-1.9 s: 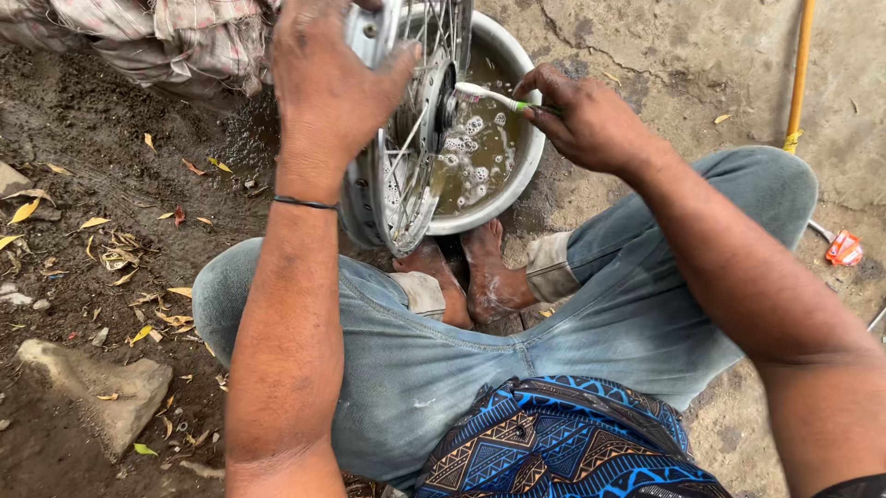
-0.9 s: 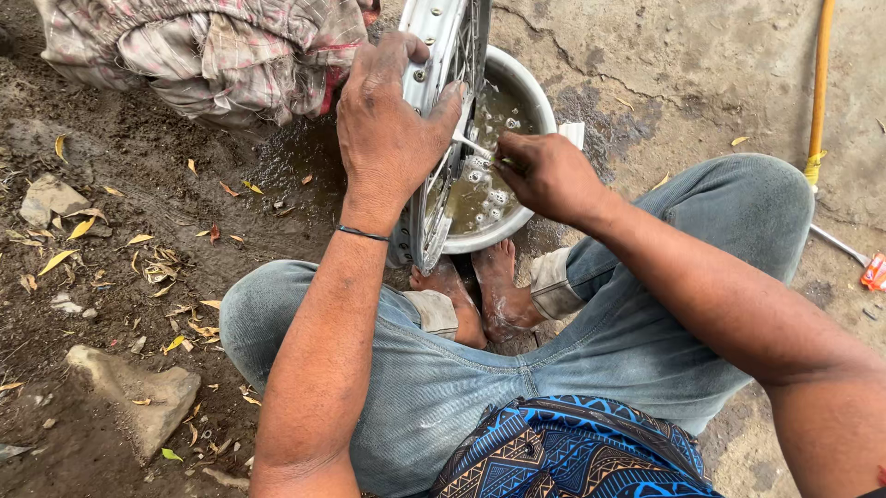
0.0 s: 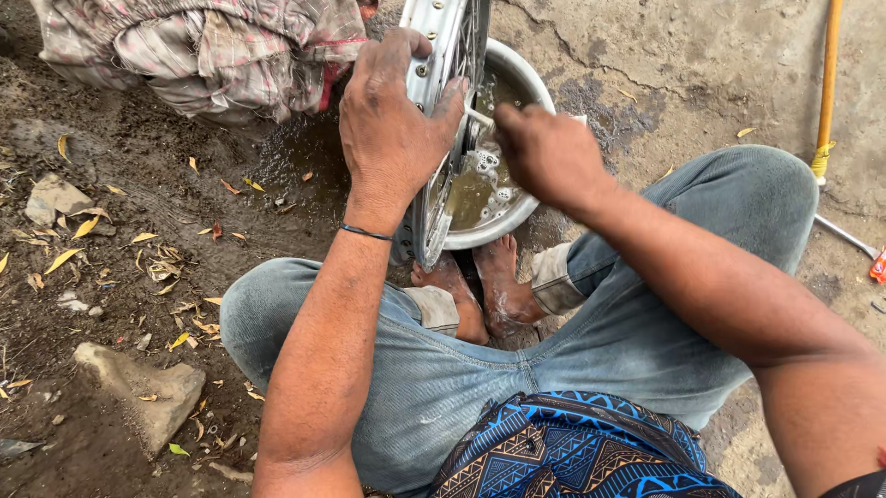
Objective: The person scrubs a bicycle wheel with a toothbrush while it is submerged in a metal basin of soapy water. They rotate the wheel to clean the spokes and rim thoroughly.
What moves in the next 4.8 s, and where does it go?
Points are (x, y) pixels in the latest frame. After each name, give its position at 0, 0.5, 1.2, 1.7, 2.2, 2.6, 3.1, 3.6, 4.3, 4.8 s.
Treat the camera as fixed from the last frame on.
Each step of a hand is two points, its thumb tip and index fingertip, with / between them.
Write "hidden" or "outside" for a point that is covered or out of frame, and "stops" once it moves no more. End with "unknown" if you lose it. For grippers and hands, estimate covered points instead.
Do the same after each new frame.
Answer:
silver spoked wheel: (443, 125) (441, 124) (457, 122) (454, 112) (455, 114) (455, 118) (455, 111) stops
white and green toothbrush: (490, 122) (511, 118) (494, 124) (494, 96) (498, 94) (490, 119) (477, 153) (476, 152) (479, 133) (477, 135)
right hand: (497, 143)/(514, 137) (527, 138)/(536, 131) (502, 128)/(510, 122) (506, 117)/(516, 114) (500, 110)/(518, 112) (500, 140)/(516, 137) (486, 149)/(500, 145) stops

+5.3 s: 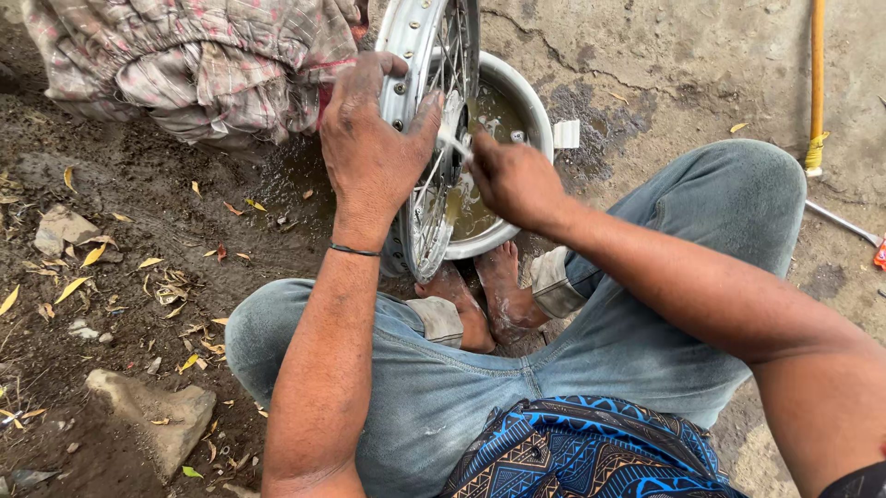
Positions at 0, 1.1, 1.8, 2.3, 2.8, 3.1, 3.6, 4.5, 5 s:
silver spoked wheel: (432, 130) (431, 138) (435, 132) (439, 133) (434, 136) (435, 134) (437, 135) (433, 134) (413, 134)
white and green toothbrush: (464, 151) (466, 154) (465, 164) (475, 118) (467, 127) (477, 121) (451, 150) (474, 125) (519, 124)
left hand: (433, 102)/(399, 80) (435, 107)/(400, 85) (435, 105)/(401, 84) (434, 107)/(403, 88) (433, 105)/(403, 87) (433, 104)/(400, 85) (436, 107)/(402, 81) (433, 202)/(391, 103) (422, 107)/(392, 54)
right hand: (471, 158)/(486, 159) (468, 164)/(485, 163) (469, 169)/(474, 180) (473, 145)/(480, 165) (477, 139)/(494, 155) (483, 139)/(498, 149) (460, 150)/(473, 162) (473, 149)/(485, 161) (536, 136)/(537, 124)

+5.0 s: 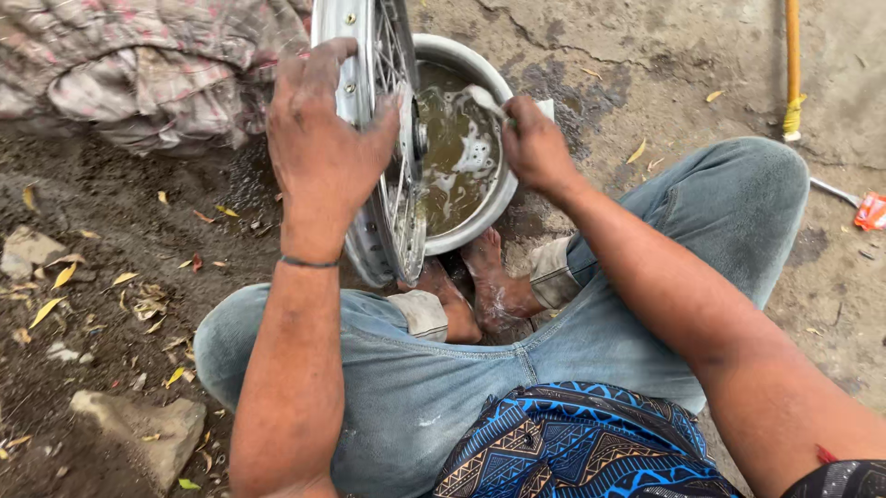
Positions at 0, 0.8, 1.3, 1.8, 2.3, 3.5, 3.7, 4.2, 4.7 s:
silver spoked wheel: (381, 131) (373, 131) (394, 155) (398, 146) stops
white and green toothbrush: (496, 109) (474, 127) (456, 142) (450, 166) (442, 169) (446, 170) (448, 149) (442, 182) (442, 138)
left hand: (387, 102)/(349, 47) (375, 97)/(338, 47) (411, 105)/(370, 61) (410, 104)/(374, 54) (406, 109)/(374, 60) (415, 114)/(378, 63) (412, 113)/(376, 67) (417, 108)/(380, 56) (415, 112)/(379, 68)
right hand: (514, 120)/(514, 108) (560, 134)/(567, 141) (457, 157)/(469, 143) (460, 158)/(473, 155) (449, 166)/(465, 157) (454, 165)/(464, 152) (456, 170)/(475, 163) (446, 175)/(460, 179) (446, 173)/(461, 182)

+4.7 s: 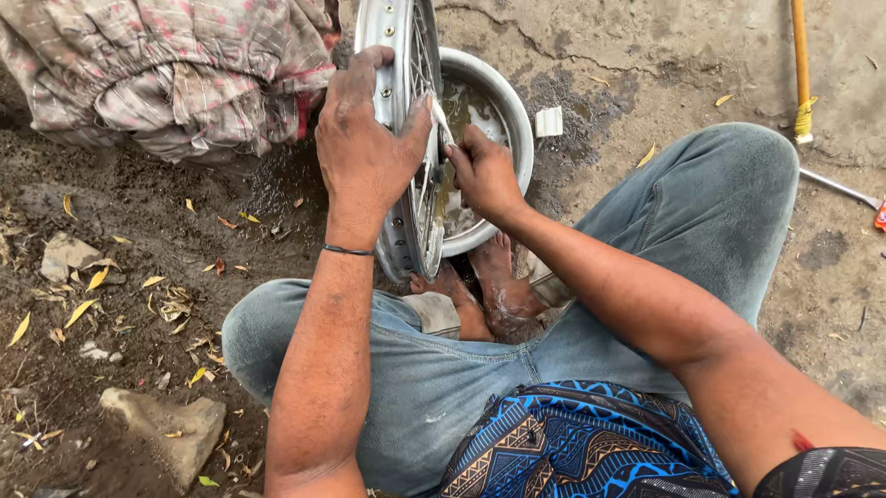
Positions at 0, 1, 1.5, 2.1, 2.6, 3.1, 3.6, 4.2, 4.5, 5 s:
white and green toothbrush: (447, 134) (447, 130) (449, 139) (442, 130) (445, 130) (453, 180) (450, 170) (453, 170) (453, 170) (449, 160)
left hand: (420, 105)/(386, 63) (422, 107)/(388, 62) (428, 106)/(395, 61) (435, 229)/(382, 134) (427, 121)/(383, 66) (433, 116)/(386, 64) (432, 114)/(384, 60) (434, 109)/(385, 55) stops
right hand: (452, 167)/(466, 177) (465, 155)/(462, 147) (464, 160)/(464, 153) (456, 142)/(454, 128) (450, 163)/(457, 158) (466, 170)/(467, 165) (461, 172)/(469, 164) (460, 164)/(468, 154) stops

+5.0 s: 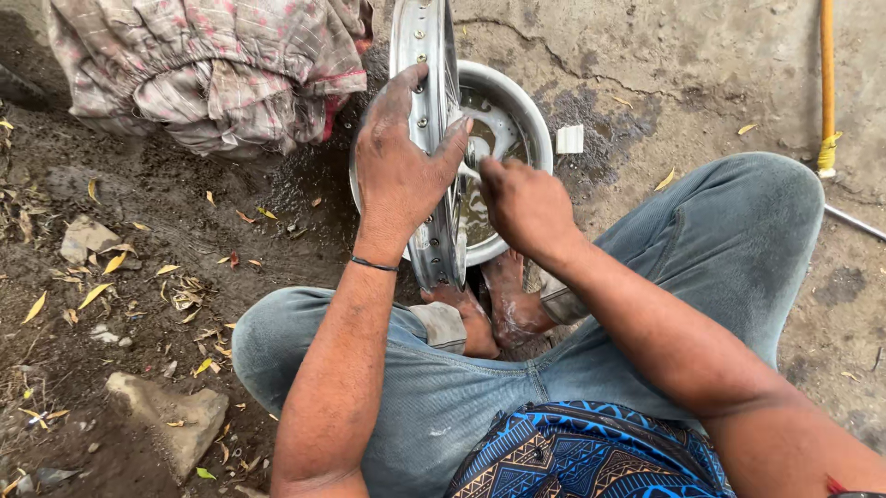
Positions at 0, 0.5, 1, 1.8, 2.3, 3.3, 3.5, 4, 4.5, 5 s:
white and green toothbrush: (472, 173) (477, 168) (475, 198) (473, 173) (471, 169) (479, 172) (476, 154) (478, 180) (479, 143) (474, 163)
right hand: (478, 176)/(489, 167) (479, 189)/(493, 189) (475, 197)/(479, 194) (479, 200)/(487, 204) (475, 189)/(484, 196) (481, 187)/(493, 195) (479, 174)/(490, 183) (482, 164)/(496, 175) (481, 165)/(490, 175) (478, 175)/(488, 186)

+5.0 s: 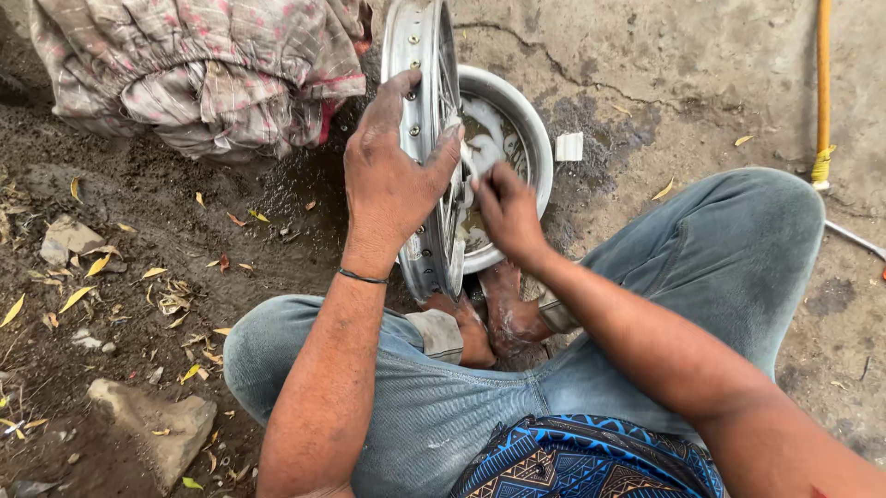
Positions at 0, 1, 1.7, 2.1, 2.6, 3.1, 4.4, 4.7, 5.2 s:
white and green toothbrush: (472, 169) (467, 173) (471, 176) (477, 185) (471, 202) (469, 197) (467, 184) (460, 181) (464, 201)
left hand: (460, 135)/(418, 80) (462, 138)/(415, 81) (447, 180)/(399, 108) (429, 134)/(378, 72) (443, 120)/(397, 72) (448, 119)/(398, 69) (445, 122)/(398, 74) (454, 121)/(407, 71) (462, 122)/(412, 71)
right hand: (476, 182)/(486, 193) (471, 179)/(487, 177) (476, 181)/(495, 180) (480, 204)/(480, 200) (475, 202)/(484, 209) (473, 201)/(486, 209) stops

